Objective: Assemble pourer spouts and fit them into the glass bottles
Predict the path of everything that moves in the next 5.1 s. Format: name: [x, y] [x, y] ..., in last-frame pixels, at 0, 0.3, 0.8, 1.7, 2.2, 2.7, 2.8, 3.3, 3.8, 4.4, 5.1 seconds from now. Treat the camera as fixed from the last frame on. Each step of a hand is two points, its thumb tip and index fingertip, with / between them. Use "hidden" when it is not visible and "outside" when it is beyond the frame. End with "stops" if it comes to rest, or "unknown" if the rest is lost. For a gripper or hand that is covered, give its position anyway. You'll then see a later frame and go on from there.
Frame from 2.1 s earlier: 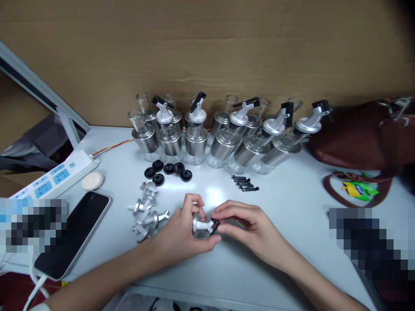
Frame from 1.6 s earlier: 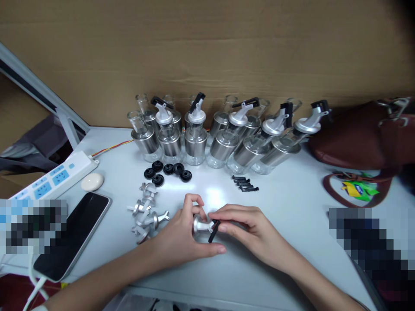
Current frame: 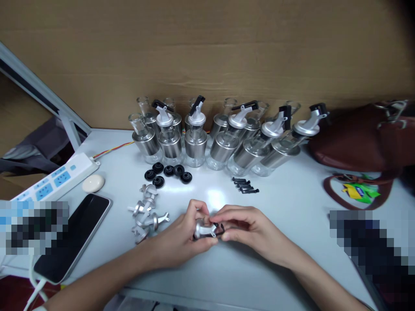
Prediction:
silver pourer spout with black lever: [206, 231] [207, 239] [219, 228] [216, 237] [201, 239] [184, 189] [199, 172] [216, 159] [222, 163] [235, 171] [245, 179]
glass bottle with steel sleeve: hidden hidden hidden hidden [295, 120] outside [314, 208] [235, 228] [230, 230] [241, 245] [248, 259]
left hand: [213, 241]/[205, 221] [218, 254]/[207, 224] [217, 240]/[222, 226] [221, 245]/[218, 236] [204, 237]/[203, 229] [191, 192]/[192, 183] [198, 174]/[204, 168] [266, 201]/[219, 153] [244, 197]/[226, 161] [245, 203]/[240, 169] [248, 209]/[237, 178]
right hand: [218, 239]/[209, 225] [219, 244]/[214, 238] [227, 214]/[213, 204] [327, 107]/[326, 104] [294, 111]/[293, 108] unknown

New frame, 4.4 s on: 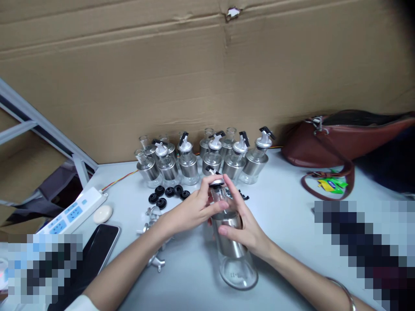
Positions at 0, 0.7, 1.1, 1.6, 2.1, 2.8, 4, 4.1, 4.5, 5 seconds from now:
silver pourer spout with black lever: [217, 181] [223, 186] [224, 190] [256, 175] [253, 146] [250, 124] stops
glass bottle with steel sleeve: [230, 238] [235, 245] [239, 253] [250, 230] [249, 179] [248, 144] [246, 141] stops
silver pourer spout: [164, 240] [164, 240] [164, 240] [164, 240] [164, 240] [164, 240] [233, 229] [235, 235] [222, 232] [222, 232]
left hand: [230, 205]/[225, 180] [234, 211]/[224, 188] [233, 205]/[227, 195] [240, 222]/[231, 189] outside outside [249, 260]/[255, 258] [237, 249]/[249, 249] [228, 229]/[238, 268] [229, 229]/[232, 268]
right hand: [217, 226]/[223, 175] [220, 222]/[226, 187] [223, 221]/[227, 194] [244, 205]/[253, 176] unknown

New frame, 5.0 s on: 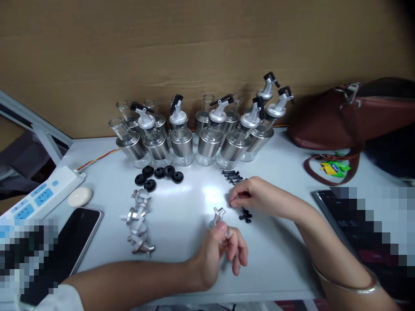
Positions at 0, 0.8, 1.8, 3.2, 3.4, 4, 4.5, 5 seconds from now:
silver pourer spout: [219, 220] [216, 217] [217, 217] [239, 221] [245, 217] [246, 206] [231, 194] [224, 196]
black ribbed stopper: [169, 171] [169, 171] [169, 171] [169, 171] [169, 171] [182, 173] [198, 175] [211, 181]
left hand: [227, 218]/[227, 256] [225, 214]/[227, 255] [227, 217]/[223, 256] [243, 216]/[248, 251] [245, 281]/[235, 273] [165, 173]/[180, 176] [199, 169]/[205, 155] [212, 179]/[221, 162]
right hand: [230, 203]/[231, 210] [226, 203]/[221, 206] [226, 206]/[206, 203] [237, 225]/[231, 223] [247, 211]/[238, 214] [245, 196]/[242, 200] [227, 186]/[231, 192] [217, 188]/[217, 185]

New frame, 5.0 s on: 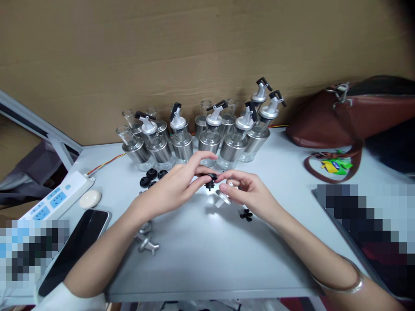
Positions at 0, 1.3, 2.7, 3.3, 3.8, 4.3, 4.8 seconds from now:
silver pourer spout: [224, 195] [227, 191] [232, 179] [233, 176] [229, 181] [228, 179] [225, 184]
black ribbed stopper: [211, 181] [220, 177] [207, 173] [210, 178] [216, 180] [215, 176] [213, 183]
left hand: [211, 178]/[218, 162] [207, 181]/[208, 182] [192, 175]/[196, 179] [193, 177]/[197, 182] [201, 181]/[204, 186] [208, 182]/[209, 177] [209, 188]/[207, 185]
right hand: [216, 187]/[216, 185] [222, 187]/[229, 183] [239, 175]/[237, 174] [240, 176]/[238, 175] [231, 181]/[231, 181] [230, 183]/[231, 181] [228, 189]/[230, 188]

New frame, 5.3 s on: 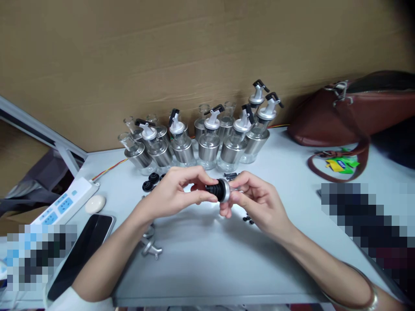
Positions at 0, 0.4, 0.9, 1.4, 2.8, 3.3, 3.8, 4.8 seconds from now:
silver pourer spout: [228, 191] [216, 191] [214, 202] [221, 203] [223, 199] [231, 180] [207, 170] [207, 181]
black ribbed stopper: [217, 190] [213, 185] [213, 190] [220, 191] hidden [224, 197] [204, 180] hidden
left hand: [218, 198]/[212, 194] [218, 183]/[206, 185] [224, 222]/[212, 189] [235, 218]/[212, 194] [236, 200]/[212, 200] [224, 202]/[238, 191] [207, 183]/[216, 174] [206, 185]/[210, 185]
right hand: [230, 192]/[231, 193] [216, 187]/[210, 182] [223, 197]/[217, 196] [225, 210]/[218, 187] [232, 202]/[224, 213] [225, 180]/[228, 210] [249, 168]/[254, 173] [235, 184]/[240, 186]

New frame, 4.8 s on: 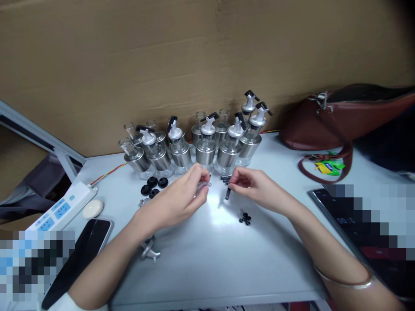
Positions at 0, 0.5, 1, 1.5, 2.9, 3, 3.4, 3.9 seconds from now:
silver pourer spout: [204, 183] [207, 188] [209, 196] [208, 195] stops
black plastic lever: [228, 193] [220, 194] [217, 198] stops
left hand: [203, 187]/[207, 187] [215, 194]/[212, 188] [224, 210]/[215, 195] [220, 207]/[211, 192] [213, 199]/[205, 192] [212, 199]/[204, 191] [221, 208]/[204, 189] [220, 207]/[206, 189]
right hand: [231, 186]/[235, 188] [219, 185]/[227, 187] [216, 189]/[226, 190] [217, 190]/[222, 190] [215, 201]/[215, 189] [215, 200]/[217, 191] [216, 197]/[213, 189] [218, 197]/[212, 188]

